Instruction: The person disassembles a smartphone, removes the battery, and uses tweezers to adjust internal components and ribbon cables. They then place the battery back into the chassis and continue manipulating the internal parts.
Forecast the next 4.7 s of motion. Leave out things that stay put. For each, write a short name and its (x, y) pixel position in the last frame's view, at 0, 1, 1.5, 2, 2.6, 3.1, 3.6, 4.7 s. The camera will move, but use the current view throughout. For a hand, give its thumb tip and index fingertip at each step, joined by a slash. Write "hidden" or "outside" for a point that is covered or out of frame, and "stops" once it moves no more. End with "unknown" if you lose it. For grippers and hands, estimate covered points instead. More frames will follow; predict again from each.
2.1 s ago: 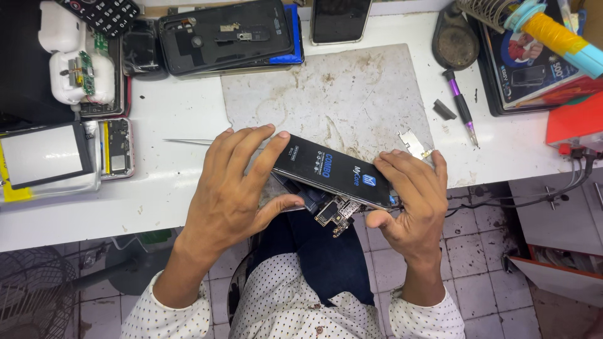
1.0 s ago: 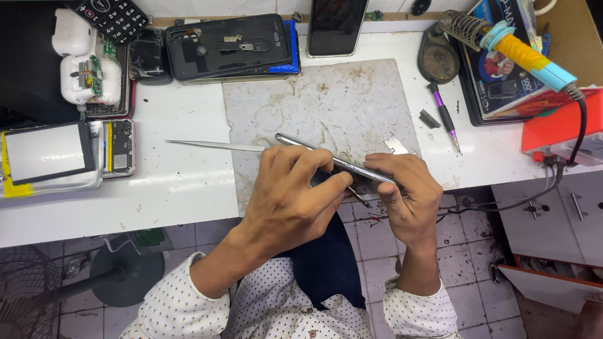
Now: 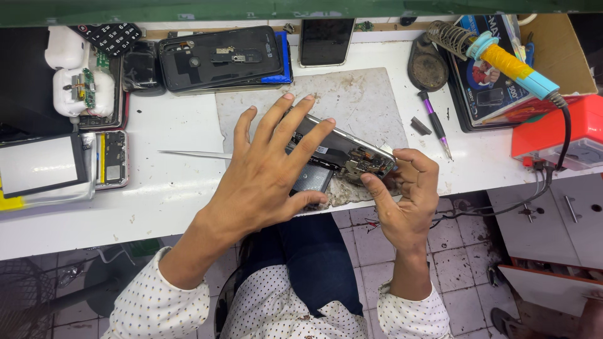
opened smartphone chassis: (339, 153) (347, 139) (337, 142) (332, 145) (307, 139) (306, 136) (318, 168) (305, 170)
black phone battery with orange strip: (313, 179) (332, 148) (320, 169) (318, 170) (306, 160) (320, 154) (344, 183) (337, 182)
left hand: (327, 206)/(329, 124) (346, 141)/(333, 132) (324, 140)/(317, 145) (317, 142)/(312, 137) (299, 141)/(291, 136) (304, 160)/(294, 139) (324, 238)/(308, 189) (310, 197)/(296, 150)
right hand: (365, 174)/(398, 151) (385, 151)/(412, 124) (376, 131)/(399, 95) (374, 129)/(380, 105) (341, 144)/(359, 123) (303, 196)/(325, 121) (355, 210)/(326, 152) (311, 151)/(314, 141)

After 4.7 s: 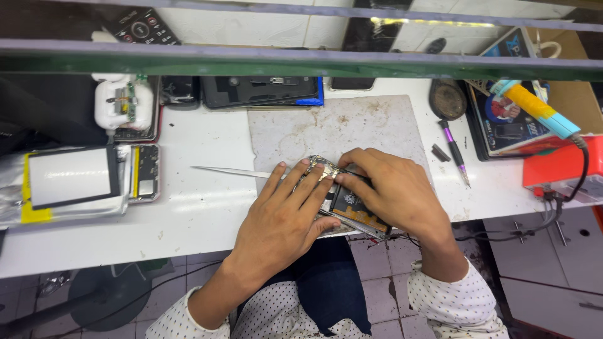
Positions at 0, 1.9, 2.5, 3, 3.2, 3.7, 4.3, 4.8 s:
opened smartphone chassis: (335, 196) hidden (340, 184) (343, 190) (342, 192) stops
black phone battery with orange strip: (361, 207) (364, 129) stops
right hand: (342, 178)/(344, 168) (395, 110)/(397, 105) (374, 156)/(393, 121) (370, 180)/(374, 159) (372, 179)/(375, 159) (373, 178)/(377, 156) (374, 179)/(377, 158) (371, 181)/(374, 160)

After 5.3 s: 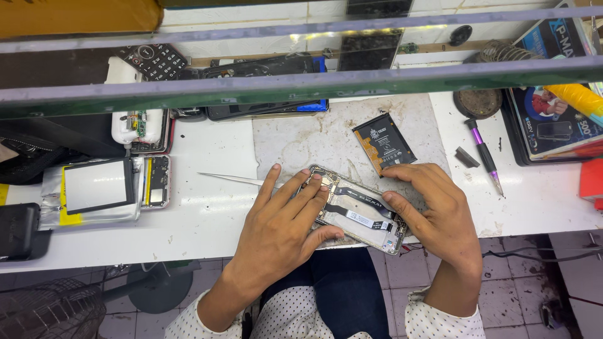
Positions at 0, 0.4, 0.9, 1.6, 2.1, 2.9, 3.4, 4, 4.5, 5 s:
opened smartphone chassis: (356, 209) (350, 201) (339, 196) (334, 194) (336, 197) (339, 193) stops
black phone back cover with metal bits: (262, 85) (262, 85) (262, 85) (262, 50) (279, 64) (272, 63) (271, 51) (273, 61) (285, 70) (288, 61)
left hand: (343, 237)/(324, 191) (336, 236)/(319, 186) (327, 230)/(305, 179) (327, 236)/(301, 183) (326, 237)/(301, 186) (330, 236)/(305, 184) (329, 233)/(304, 181) stops
right hand: (384, 194)/(387, 172) (384, 187)/(384, 164) (273, 130)/(245, 79) (255, 113)/(228, 36) (278, 110)/(251, 45) (271, 112)/(241, 46) (265, 102)/(235, 30) (268, 105)/(234, 39) (291, 110)/(235, 53) (298, 103)/(245, 43)

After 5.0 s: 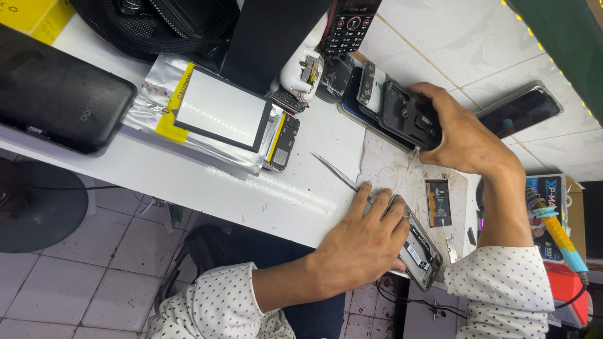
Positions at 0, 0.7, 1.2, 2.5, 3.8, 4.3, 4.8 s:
opened smartphone chassis: (415, 243) (415, 244) (415, 244) (426, 256) (429, 262) (396, 252) (386, 248)
black phone back cover with metal bits: (412, 115) (409, 117) (413, 111) (444, 201) (424, 209) (435, 213) (432, 204)
black phone back panel with copper contacts: hidden hidden hidden (435, 212) (416, 220) (434, 228) (441, 222)
left hand: (404, 273)/(399, 220) (406, 275)/(400, 220) (404, 275)/(400, 222) (419, 257)/(410, 207) (401, 237)/(407, 204) (365, 223)/(373, 188) (357, 232)/(366, 175)
right hand: (422, 159)/(420, 88) (414, 158)/(419, 91) (406, 161)/(422, 91) (423, 220)/(430, 181) (411, 212)/(415, 189) (425, 212)/(433, 198) (443, 188)/(437, 178)

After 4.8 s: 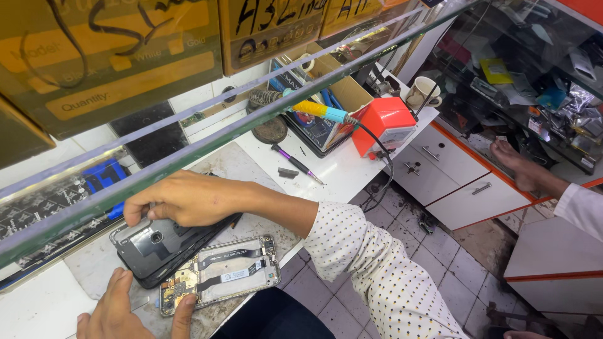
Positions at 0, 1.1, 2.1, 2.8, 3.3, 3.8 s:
opened smartphone chassis: (220, 275) (199, 289) (189, 289) (189, 289) (189, 289) (186, 280)
black phone back cover with metal bits: (165, 237) (202, 168) (190, 225) (160, 196) (46, 208) (48, 204)
black phone back panel with copper contacts: (184, 256) (184, 256) (170, 257) (135, 236) outside hidden
left hand: (189, 301)/(124, 274) (176, 306)/(118, 286) (136, 315)/(102, 290) (119, 326)/(76, 312) (121, 324)/(62, 314) (148, 312)/(133, 297)
right hand: (151, 220)/(136, 222) (155, 154)/(145, 155) (191, 248)/(148, 220) (173, 237)/(134, 195) (54, 250)/(9, 203) (203, 250)/(191, 233)

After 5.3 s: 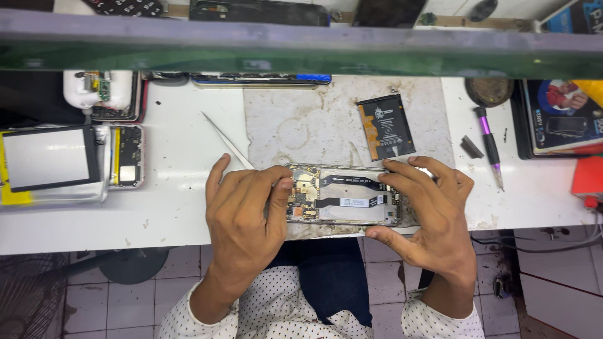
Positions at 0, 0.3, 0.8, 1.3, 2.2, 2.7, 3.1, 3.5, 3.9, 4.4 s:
opened smartphone chassis: (341, 195) (340, 196) (313, 186) (309, 181) (312, 186) (330, 185) (337, 189) (340, 190) (341, 191) (343, 196)
left hand: (287, 178)/(284, 174) (291, 180)/(287, 171) (285, 182)/(283, 170) (280, 187)/(277, 170) (284, 180)/(277, 167) (294, 181)/(289, 168) (298, 186)/(292, 171) stops
right hand: (363, 236)/(385, 178) (374, 214)/(391, 186) (309, 200)/(307, 193) (309, 195)/(302, 193) (355, 192)/(363, 170) (382, 194)/(409, 163) (390, 202)/(411, 173) (391, 211)/(411, 181) (386, 228)/(396, 193) (399, 54)/outside

